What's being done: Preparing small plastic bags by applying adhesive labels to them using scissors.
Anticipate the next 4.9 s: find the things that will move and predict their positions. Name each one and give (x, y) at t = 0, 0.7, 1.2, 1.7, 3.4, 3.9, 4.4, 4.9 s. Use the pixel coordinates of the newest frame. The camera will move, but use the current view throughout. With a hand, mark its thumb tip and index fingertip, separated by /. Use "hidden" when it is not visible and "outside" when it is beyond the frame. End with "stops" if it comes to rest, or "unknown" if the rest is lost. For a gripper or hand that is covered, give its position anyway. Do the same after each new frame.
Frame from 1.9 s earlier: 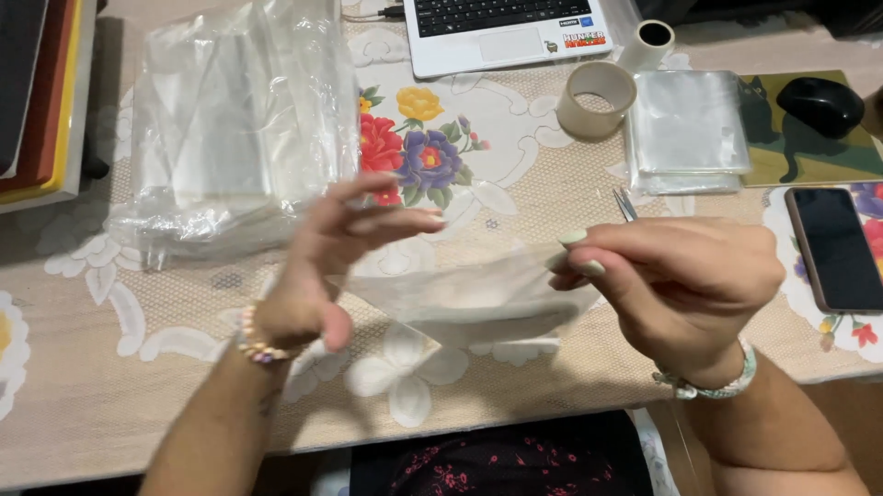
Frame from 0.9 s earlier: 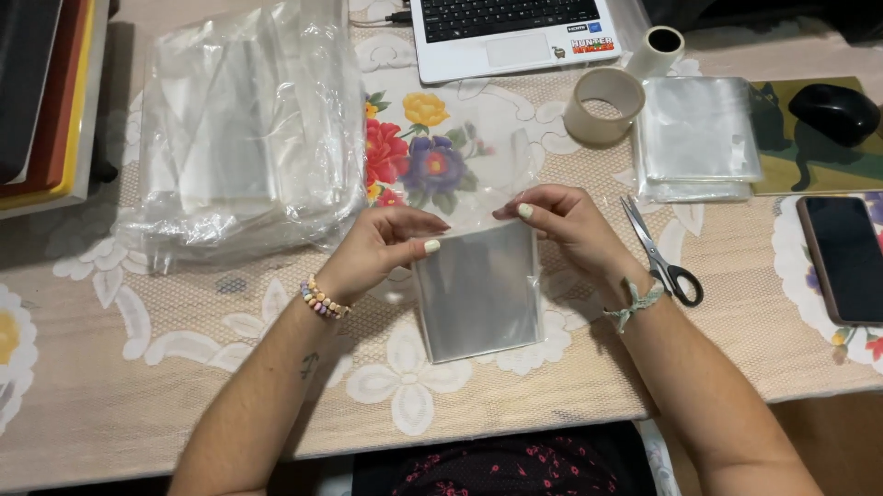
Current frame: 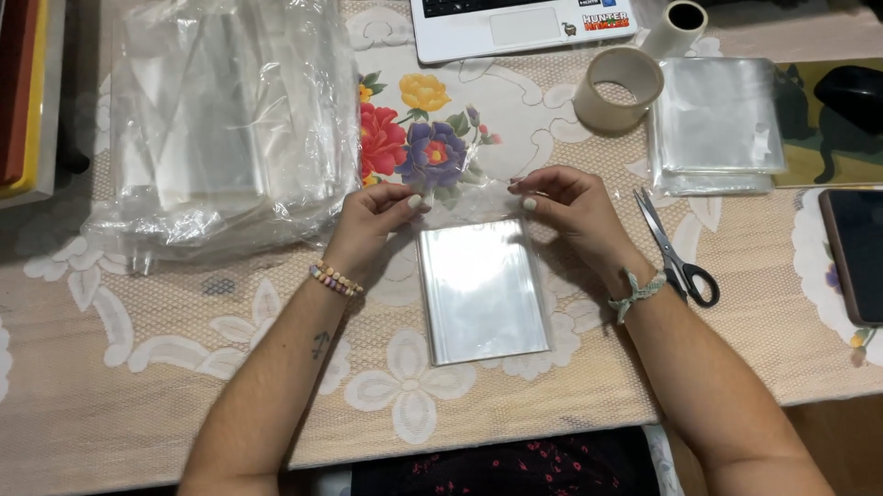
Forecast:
left hand: (423, 201)/(422, 191) (421, 236)/(425, 226) (428, 288)/(430, 283) (464, 299)/(479, 252) (500, 375)/(528, 308) (502, 372)/(529, 306) (501, 373)/(528, 309) (507, 380)/(521, 277)
right hand: (518, 206)/(519, 184) (532, 229)/(529, 217) (544, 276)/(529, 278) (542, 287)/(529, 282) unknown

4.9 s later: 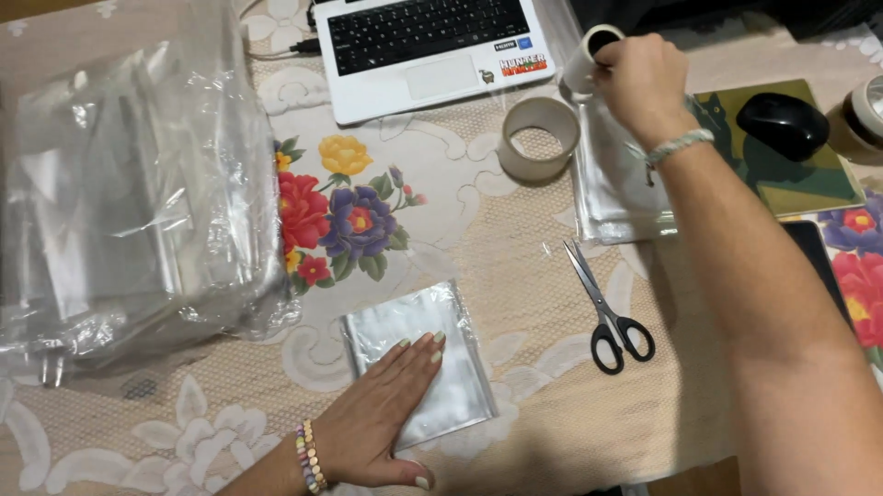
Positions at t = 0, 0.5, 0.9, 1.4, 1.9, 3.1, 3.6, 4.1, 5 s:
white label roll: (590, 59) (450, 274) (449, 279) (433, 296) (483, 288) (497, 304) (503, 295) (499, 299) (489, 302)
black-handled scissors: (607, 316) (607, 316) (607, 316) (607, 316) (607, 316) (607, 316) (607, 316) (607, 316) (591, 402)
left hand: (430, 484)/(444, 360) (423, 271)/(452, 234) (419, 279)/(435, 251) (395, 268)/(408, 209) (450, 319)/(463, 276) (461, 317)/(472, 281) (462, 323)/(476, 283) (460, 332)/(470, 292) (470, 328)/(479, 280)
right hand: (600, 73)/(601, 77) (474, 298)/(465, 286) (468, 300)/(462, 290) (461, 310)/(460, 310) (542, 280)/(529, 280) (696, 183)/(689, 180) outside unknown

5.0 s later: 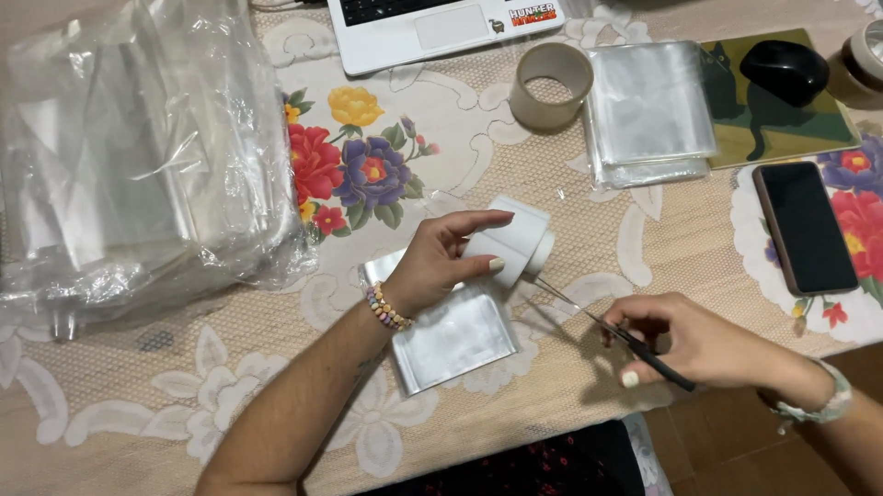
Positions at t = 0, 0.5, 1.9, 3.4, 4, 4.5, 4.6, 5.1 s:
white label roll: (520, 236) (528, 232) (532, 235) (530, 242) stops
black-handled scissors: (617, 332) (582, 304) (570, 304) (593, 304) (582, 321) stops
left hand: (500, 263)/(507, 218) (507, 279)/(518, 230) (509, 281)/(520, 229) (500, 261)/(517, 237) (503, 274)/(515, 248) stops
right hand: (618, 380)/(606, 347) (573, 334)/(560, 322) (560, 337)/(565, 329) (589, 332)/(581, 329) (572, 347)/(572, 341) stops

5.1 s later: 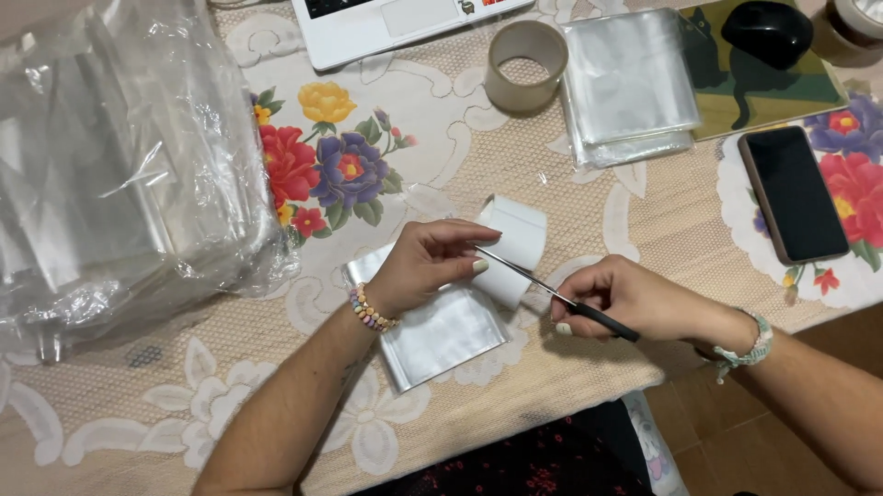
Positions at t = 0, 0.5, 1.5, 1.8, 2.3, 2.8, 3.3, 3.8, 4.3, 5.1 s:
white label roll: (513, 230) (515, 228) (487, 235) (557, 222) (652, 187) (648, 195) stops
black-handled scissors: (568, 302) (570, 301) (522, 200) (566, 172) (675, 130) (511, 195) (512, 219) (490, 262) (467, 301) (464, 295)
white adhesive label piece: hidden hidden (443, 284) (440, 263) (441, 229) (437, 218) (421, 231) (402, 246) (372, 245) (402, 237)
left hand: (486, 266)/(494, 233) (486, 267)/(495, 234) (437, 265)/(447, 239) (434, 246)/(437, 208) (425, 218)/(414, 186) (412, 215)/(401, 179) (435, 237)/(434, 224) (407, 244)/(411, 242) (382, 247)/(388, 242) (411, 244)/(411, 236)
right hand: (562, 331)/(558, 325) (562, 331)/(560, 326) (521, 230)/(527, 219) (591, 212)/(586, 187) (681, 163)/(692, 147) (455, 234)/(486, 211) (448, 251)/(483, 229) (434, 312)/(447, 255) (423, 360)/(444, 311) (422, 334)/(441, 313)

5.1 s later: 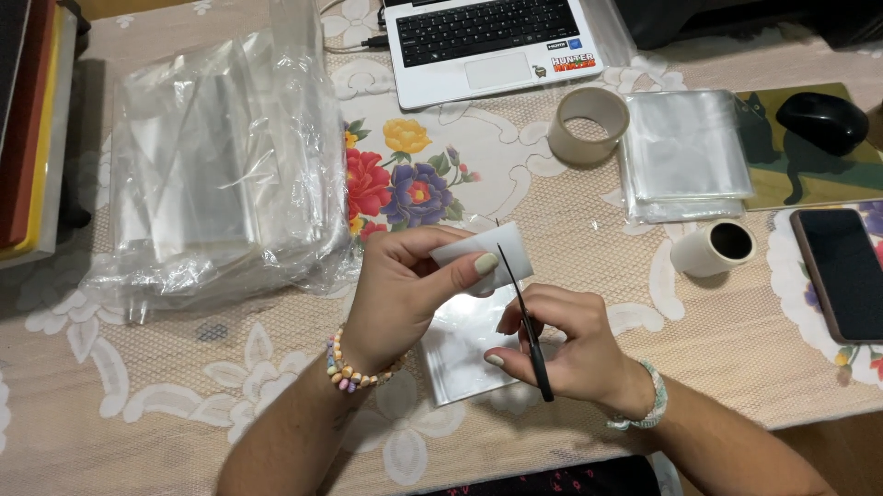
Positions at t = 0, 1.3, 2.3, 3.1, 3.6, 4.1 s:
black-handled scissors: (527, 320) (523, 310) (521, 306) (493, 314) (493, 307) (528, 259)
white adhesive label piece: (483, 258) (480, 255) (467, 257) (442, 266) (430, 246) (453, 211)
left hand: (491, 264)/(489, 259) (491, 262)/(488, 255) (489, 262)/(484, 247) (438, 269)/(457, 250) (428, 245)/(442, 217) (450, 207)/(447, 189)
right hand: (484, 350)/(503, 334) (489, 339)/(504, 332) (490, 330)/(502, 322) (478, 343)/(484, 334) (480, 338)/(490, 329) (497, 279)/(508, 277)

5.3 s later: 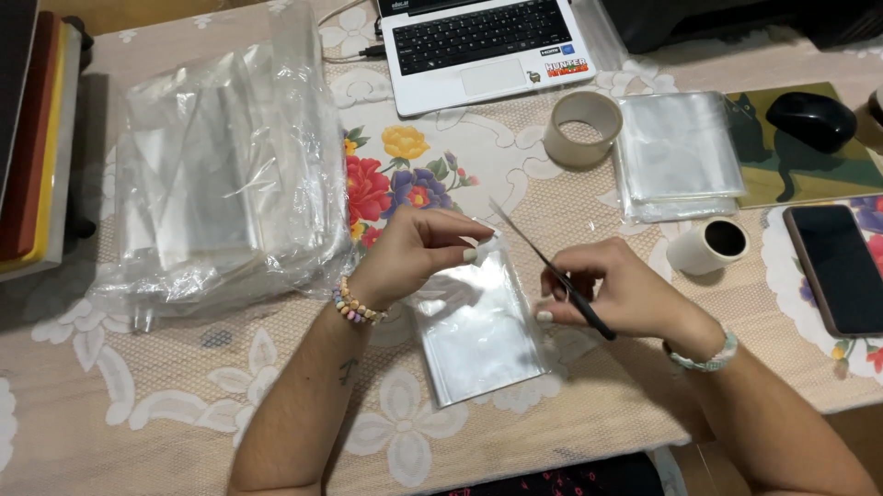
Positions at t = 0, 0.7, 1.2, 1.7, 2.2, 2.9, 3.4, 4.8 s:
black-handled scissors: (561, 280) (555, 310) (556, 309) (557, 309) (558, 310) (579, 235) (564, 224) (564, 224)
white adhesive label piece: (481, 249) (478, 260) (482, 260) (481, 261) (481, 261) (471, 242) (501, 271) (492, 260)
left hand: (475, 255)/(490, 228) (468, 265)/(490, 231) (472, 271)/(497, 237) (473, 272)/(498, 239) (472, 273)/(497, 240) (460, 256)/(478, 221) (487, 279)/(509, 248) (486, 266)/(497, 219)
right hand: (535, 312)/(547, 294) (541, 350)/(552, 334) (540, 354)/(548, 335) (541, 355)/(549, 337) (541, 354)/(546, 333) (576, 275)/(579, 217) (513, 273)/(510, 246) (533, 246)/(525, 231)

